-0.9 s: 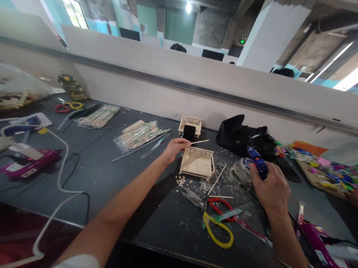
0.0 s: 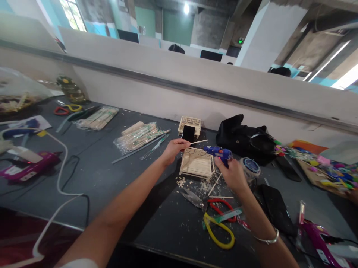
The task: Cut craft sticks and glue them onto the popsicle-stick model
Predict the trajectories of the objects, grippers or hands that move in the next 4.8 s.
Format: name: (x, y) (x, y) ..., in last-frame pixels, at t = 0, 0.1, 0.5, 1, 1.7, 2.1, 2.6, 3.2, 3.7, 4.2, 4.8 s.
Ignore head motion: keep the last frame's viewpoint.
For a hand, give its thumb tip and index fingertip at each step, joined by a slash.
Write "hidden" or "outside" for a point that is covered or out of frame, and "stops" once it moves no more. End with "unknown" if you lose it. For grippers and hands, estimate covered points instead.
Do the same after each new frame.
blue hot glue gun: (221, 153) (216, 152) (214, 151) (215, 151) (215, 151) (218, 151) (258, 163) (251, 163) (253, 166) stops
right hand: (215, 157)/(213, 158) (211, 156)/(209, 157) (209, 155)/(207, 159) (210, 155)/(209, 159) (210, 155)/(209, 159) (213, 155)/(212, 160) (254, 165)/(258, 161) (239, 168)/(255, 155) (223, 157)/(217, 151) (215, 152)/(208, 148) (212, 151)/(206, 150)

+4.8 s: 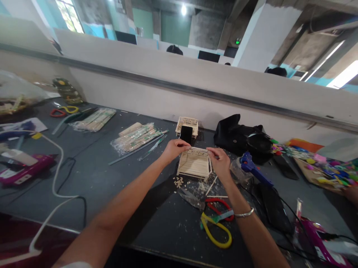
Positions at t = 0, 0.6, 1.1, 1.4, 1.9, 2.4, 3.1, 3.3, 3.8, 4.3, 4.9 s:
left hand: (190, 148)/(190, 147) (188, 148)/(189, 147) (188, 147)/(189, 148) (188, 147)/(189, 148) (188, 147)/(189, 148) (189, 147)/(189, 148) (189, 147)/(189, 148) (189, 148)/(189, 147) (186, 140)/(184, 143) (188, 147)/(188, 146) (188, 147)/(188, 148)
right hand: (210, 151)/(204, 150) (210, 151)/(205, 152) (210, 151)/(205, 152) (211, 152)/(206, 151) (211, 152)/(208, 150) (210, 152)/(206, 152) (210, 152)/(206, 152) (211, 152)/(207, 150) (217, 150)/(211, 149) (210, 152)/(207, 150) (210, 152)/(206, 151)

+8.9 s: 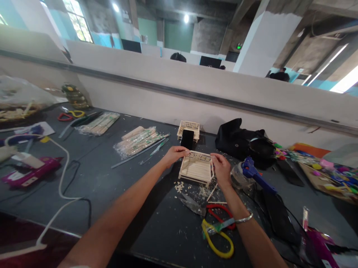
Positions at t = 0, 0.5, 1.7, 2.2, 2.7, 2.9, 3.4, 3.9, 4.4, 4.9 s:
blue hot glue gun: (251, 170) (251, 170) (252, 165) (206, 164) (201, 165) (199, 165) (200, 165) (202, 165) (200, 165) (204, 164)
right hand: (212, 156)/(209, 156) (213, 156)/(209, 155) (247, 172)/(249, 165) (213, 168)/(207, 160) (207, 167)/(203, 160) (205, 168)/(202, 161) (206, 168)/(202, 160) (208, 167)/(205, 160) (205, 167)/(202, 160) (212, 167)/(207, 160)

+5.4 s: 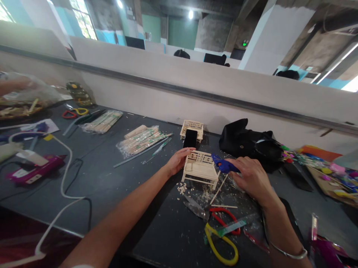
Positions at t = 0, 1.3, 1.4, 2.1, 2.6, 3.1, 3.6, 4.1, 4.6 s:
blue hot glue gun: (224, 165) (235, 154) (238, 155) (249, 166) (253, 167) (254, 171) stops
left hand: (193, 151)/(195, 150) (187, 143)/(189, 147) (186, 142)/(188, 146) (189, 149)/(190, 149) stops
right hand: (230, 167)/(225, 161) (226, 156)/(227, 158) (233, 156)/(234, 154) (249, 173)/(255, 165) (253, 174)/(258, 169) (237, 169)/(236, 160) (208, 151)/(205, 152) stops

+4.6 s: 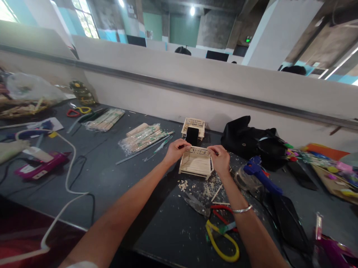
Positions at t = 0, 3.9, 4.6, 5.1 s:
popsicle-stick bench model: (196, 162) (196, 165) (192, 160) (190, 158)
thin wooden stick: (199, 147) (198, 151) (194, 145) (182, 144)
thin wooden stick: (222, 203) (222, 203) (222, 202) (224, 187)
left hand: (191, 146)/(191, 148) (198, 214)/(210, 209) (176, 155)/(183, 153) (176, 158)/(179, 157)

